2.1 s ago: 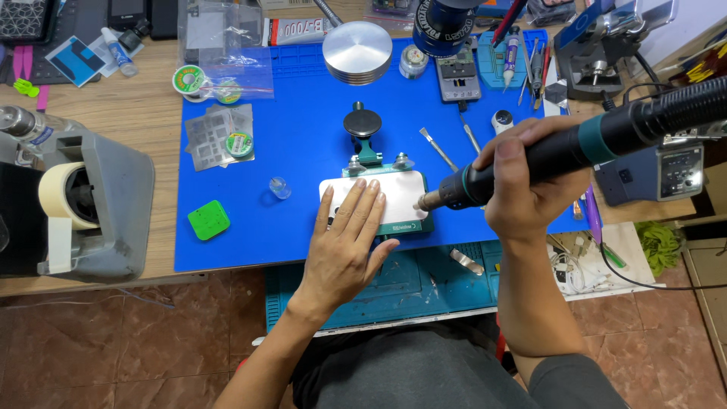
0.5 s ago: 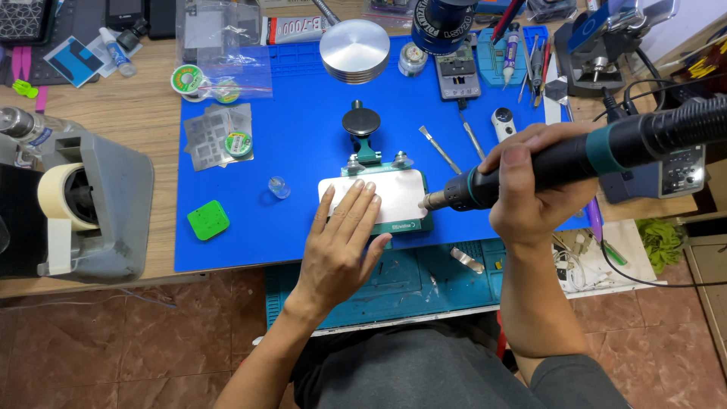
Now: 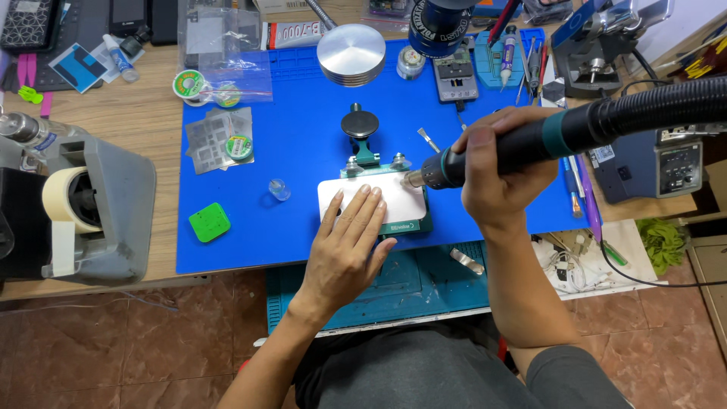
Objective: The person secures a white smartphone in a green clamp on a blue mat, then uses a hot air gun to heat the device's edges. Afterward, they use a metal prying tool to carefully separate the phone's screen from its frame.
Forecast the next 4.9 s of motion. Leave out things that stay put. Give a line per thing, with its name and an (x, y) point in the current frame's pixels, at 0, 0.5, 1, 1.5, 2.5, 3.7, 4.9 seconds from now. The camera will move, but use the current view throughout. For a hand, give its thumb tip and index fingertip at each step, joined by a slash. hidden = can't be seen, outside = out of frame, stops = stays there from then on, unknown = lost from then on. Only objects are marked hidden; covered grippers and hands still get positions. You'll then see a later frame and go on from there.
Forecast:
black and teal hot air gun: (520, 145) (554, 174) outside (650, 4) (620, 29) stops
metal prying knife with pointed blade: (481, 149) (481, 149) (481, 149) (481, 149) (481, 149) (488, 150) (479, 213)
right hand: (478, 125)/(495, 132) (510, 155)/(530, 156) outside outside (439, 169)/(452, 154) (487, 178)/(493, 171) (437, 218)/(439, 216)

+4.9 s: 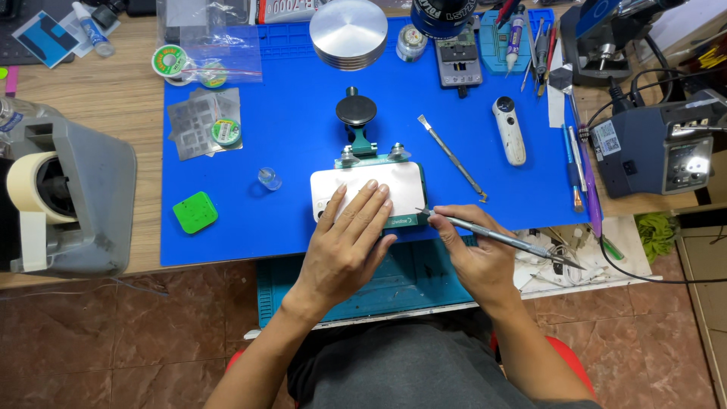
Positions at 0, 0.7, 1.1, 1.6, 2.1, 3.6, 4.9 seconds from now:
metal prying knife with pointed blade: (498, 237) (478, 262) (473, 255) (457, 204) (453, 197) (450, 220) (451, 281)
right hand: (435, 213)/(437, 211) (432, 218)/(437, 214) (433, 222)/(436, 210) (431, 217)/(427, 209) (430, 216)/(425, 209) (426, 223)/(424, 215) (433, 241)/(411, 237)

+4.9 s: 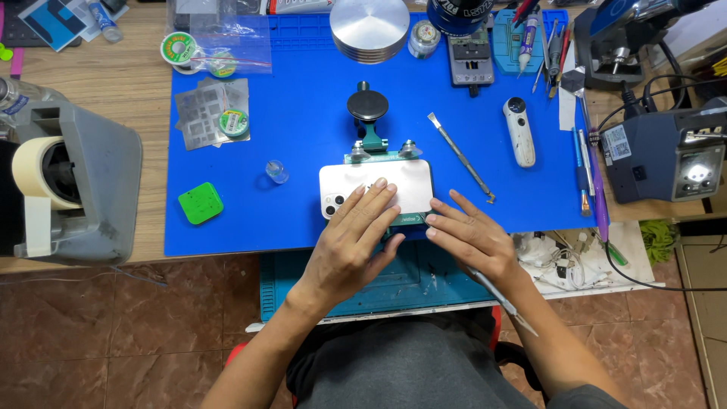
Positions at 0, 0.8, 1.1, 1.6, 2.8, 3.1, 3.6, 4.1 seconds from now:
metal prying knife with pointed blade: (486, 283) (499, 242) (504, 236) (505, 216) (457, 291) (460, 272) (514, 264) (514, 266)
right hand: (442, 240)/(420, 236) (434, 224)/(436, 221) (436, 222)/(436, 219) (438, 217)/(431, 213) (433, 257)/(417, 238) (428, 235)/(429, 229) (483, 220)/(485, 213) (473, 222)/(477, 214)

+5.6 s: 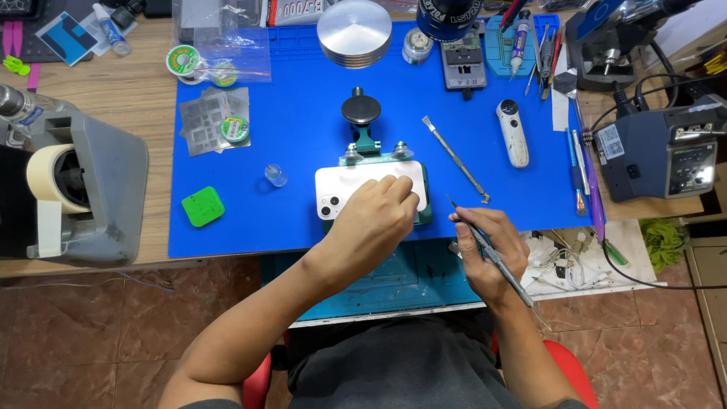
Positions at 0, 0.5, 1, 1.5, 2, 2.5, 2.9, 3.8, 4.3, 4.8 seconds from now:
metal prying knife with pointed blade: (493, 254) (493, 253) (485, 254) (463, 273) (456, 271) (454, 269) (487, 231) (503, 206) (503, 164) (485, 251)
left hand: (404, 209)/(407, 203) (406, 203)/(402, 202) (403, 253)/(393, 261) (366, 292)/(385, 282) (404, 283)/(400, 282) (402, 256)/(398, 253) (396, 230)/(394, 212) (357, 223)/(362, 203) (327, 216)/(318, 183) (375, 230)/(380, 214)
right hand: (460, 220)/(460, 211) (462, 217)/(462, 206) (458, 226)/(457, 210) (428, 246)/(427, 230) (423, 242)/(421, 227) (424, 241)/(423, 223) (438, 223)/(434, 208) (453, 194)/(447, 184) (479, 172)/(452, 195) (436, 226)/(444, 212)

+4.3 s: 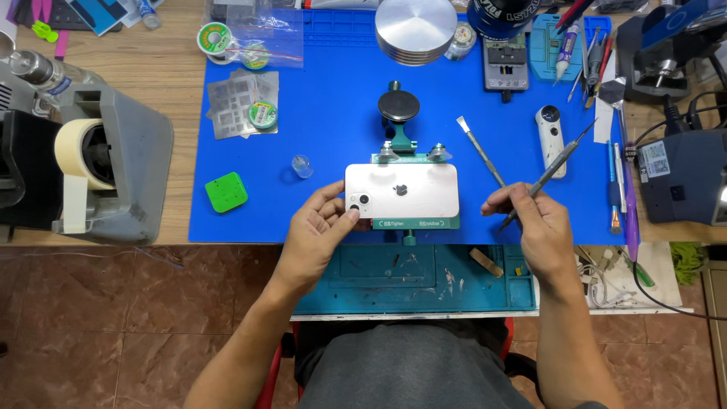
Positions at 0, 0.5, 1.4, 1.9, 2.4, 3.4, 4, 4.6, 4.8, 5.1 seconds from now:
metal prying knife with pointed blade: (548, 175) (522, 266) (488, 285) (471, 295) (476, 293) (500, 286) (491, 280) stops
left hand: (356, 213)/(348, 178) (408, 234)/(415, 218) (435, 236)/(438, 218) (433, 237)/(437, 218) (431, 217)/(446, 208) (394, 210)/(392, 205) (359, 212)/(370, 200) (430, 225)/(439, 209) (437, 214)/(440, 205) (436, 207)/(435, 206)
right hand: (521, 181)/(487, 202) (471, 235)/(480, 221) (451, 239)/(447, 229) (446, 246)/(441, 236) (450, 242)/(444, 240) (460, 240)/(464, 234) (452, 238)/(453, 233) (450, 236)/(456, 232) stops

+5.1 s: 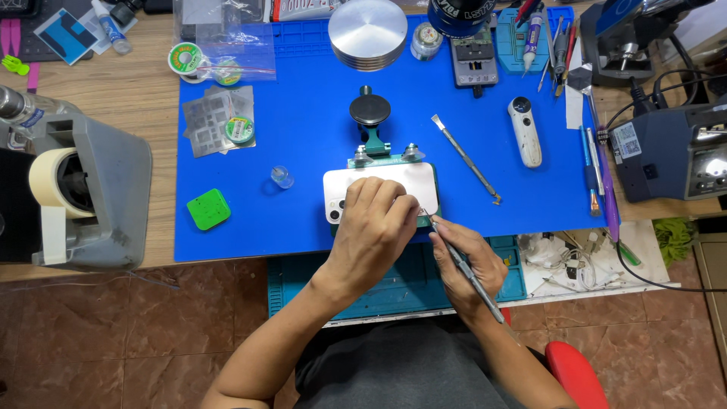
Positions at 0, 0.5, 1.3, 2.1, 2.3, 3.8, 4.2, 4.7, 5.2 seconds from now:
metal prying knife with pointed blade: (468, 274) (464, 279) (447, 286) (458, 280) (460, 280) (461, 275) (468, 273) (459, 283) (456, 285)
left hand: (413, 206)/(411, 205) (383, 275)/(378, 282) (409, 244)/(409, 223) (410, 227)/(413, 211) (417, 207)/(419, 200) (296, 202)/(299, 196) (392, 209)/(401, 199) (398, 213)/(411, 200) (406, 207)/(410, 199)
right hand: (432, 232)/(437, 227) (426, 243)/(433, 233) (421, 245)/(423, 230) (427, 235)/(427, 226) (427, 236)/(427, 225) (428, 236)/(427, 232) (432, 232)/(434, 226) (428, 235)/(425, 229) (427, 237)/(424, 232)

